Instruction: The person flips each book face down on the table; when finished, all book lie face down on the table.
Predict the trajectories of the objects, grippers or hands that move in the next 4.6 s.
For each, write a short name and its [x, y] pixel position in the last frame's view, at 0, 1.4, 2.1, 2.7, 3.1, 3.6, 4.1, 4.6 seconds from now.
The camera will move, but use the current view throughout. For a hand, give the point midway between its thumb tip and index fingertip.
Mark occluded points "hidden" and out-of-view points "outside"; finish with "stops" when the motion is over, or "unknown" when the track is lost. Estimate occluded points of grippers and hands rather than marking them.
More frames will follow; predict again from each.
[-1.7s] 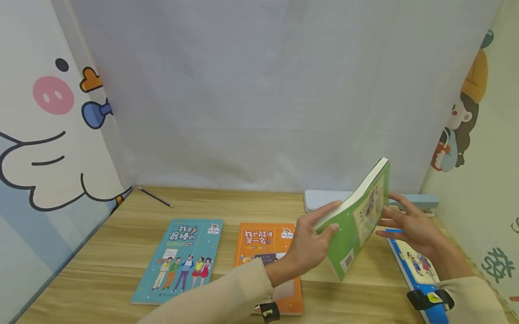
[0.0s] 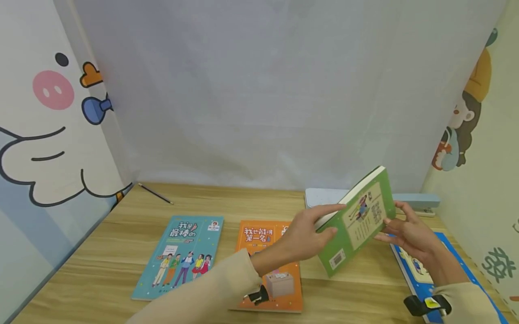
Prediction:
green book: [357, 223] [350, 238] [354, 239] [359, 251] [359, 262] [358, 267] stops
left hand: [334, 214] [320, 225] [320, 228] [324, 243] [326, 255] [328, 263] stops
right hand: [373, 206] [374, 209] [378, 209] [368, 215] [365, 224] [362, 230] stops

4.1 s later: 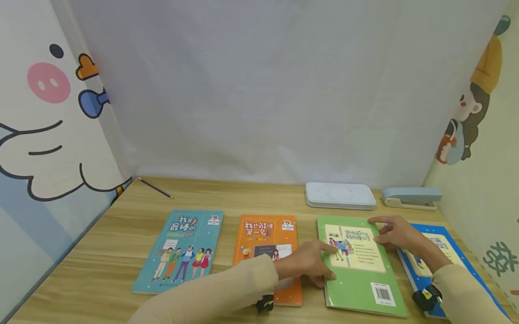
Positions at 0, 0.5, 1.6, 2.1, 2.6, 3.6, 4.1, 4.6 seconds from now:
left hand: [329, 259] [329, 259] [324, 255] [307, 243] [285, 247] [261, 266] [259, 279] [260, 286]
right hand: [361, 226] [363, 226] [367, 218] [352, 212] [321, 210] [286, 211] [281, 213] [281, 213]

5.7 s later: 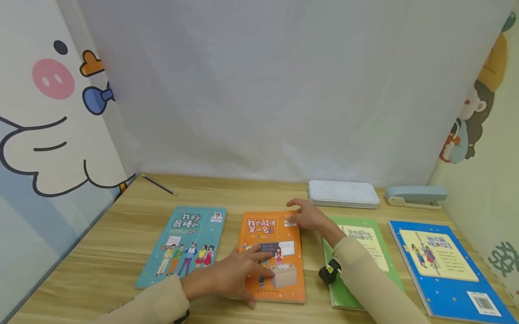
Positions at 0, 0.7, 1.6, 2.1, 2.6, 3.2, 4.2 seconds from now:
orange book: [270, 255] [270, 255] [272, 255] [273, 254] [275, 245] [281, 229] [279, 212]
right hand: [283, 210] [286, 215] [287, 213] [290, 209] [294, 200] [303, 187] [308, 181]

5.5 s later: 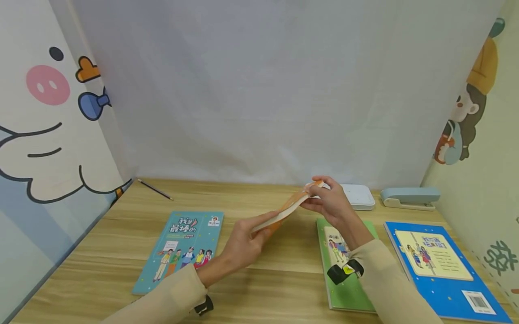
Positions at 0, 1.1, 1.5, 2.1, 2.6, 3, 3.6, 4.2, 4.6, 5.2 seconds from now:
orange book: [285, 211] [284, 215] [282, 211] [282, 202] [283, 200] [284, 201] [283, 203] stops
left hand: [272, 217] [266, 210] [263, 205] [259, 197] [258, 195] [258, 195] [256, 197] [258, 198] [260, 198] [255, 198]
right hand: [303, 182] [307, 174] [310, 177] [310, 182] [308, 184] [305, 186] [306, 192] [310, 196] stops

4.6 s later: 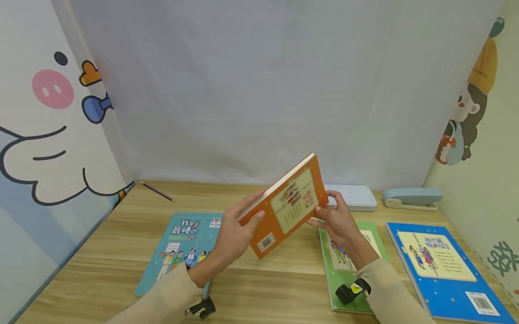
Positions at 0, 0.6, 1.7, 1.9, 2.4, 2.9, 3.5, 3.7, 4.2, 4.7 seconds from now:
orange book: [286, 206] [283, 208] [285, 225] [285, 227] [283, 232] [283, 242] [278, 253] [278, 256] stops
left hand: [261, 199] [256, 199] [258, 218] [258, 219] [256, 223] [258, 235] [256, 248] [256, 251] stops
right hand: [312, 198] [314, 198] [314, 201] [314, 199] [312, 197] [307, 202] [299, 214] [297, 217] [294, 221] [294, 221]

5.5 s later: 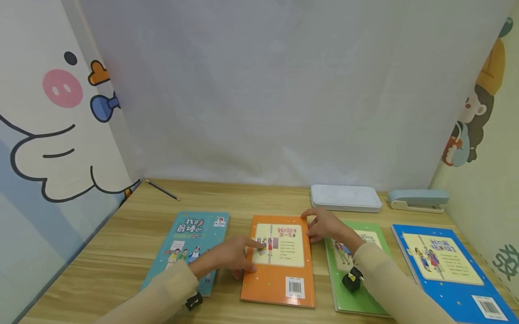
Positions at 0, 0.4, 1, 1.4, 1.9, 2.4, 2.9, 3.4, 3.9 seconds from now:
left hand: [258, 254] [258, 255] [243, 237] [228, 234] [203, 243] [195, 257] [196, 263] [194, 266] [194, 267]
right hand: [298, 222] [299, 222] [294, 214] [274, 206] [253, 201] [236, 199] [225, 203] [219, 205] [219, 206]

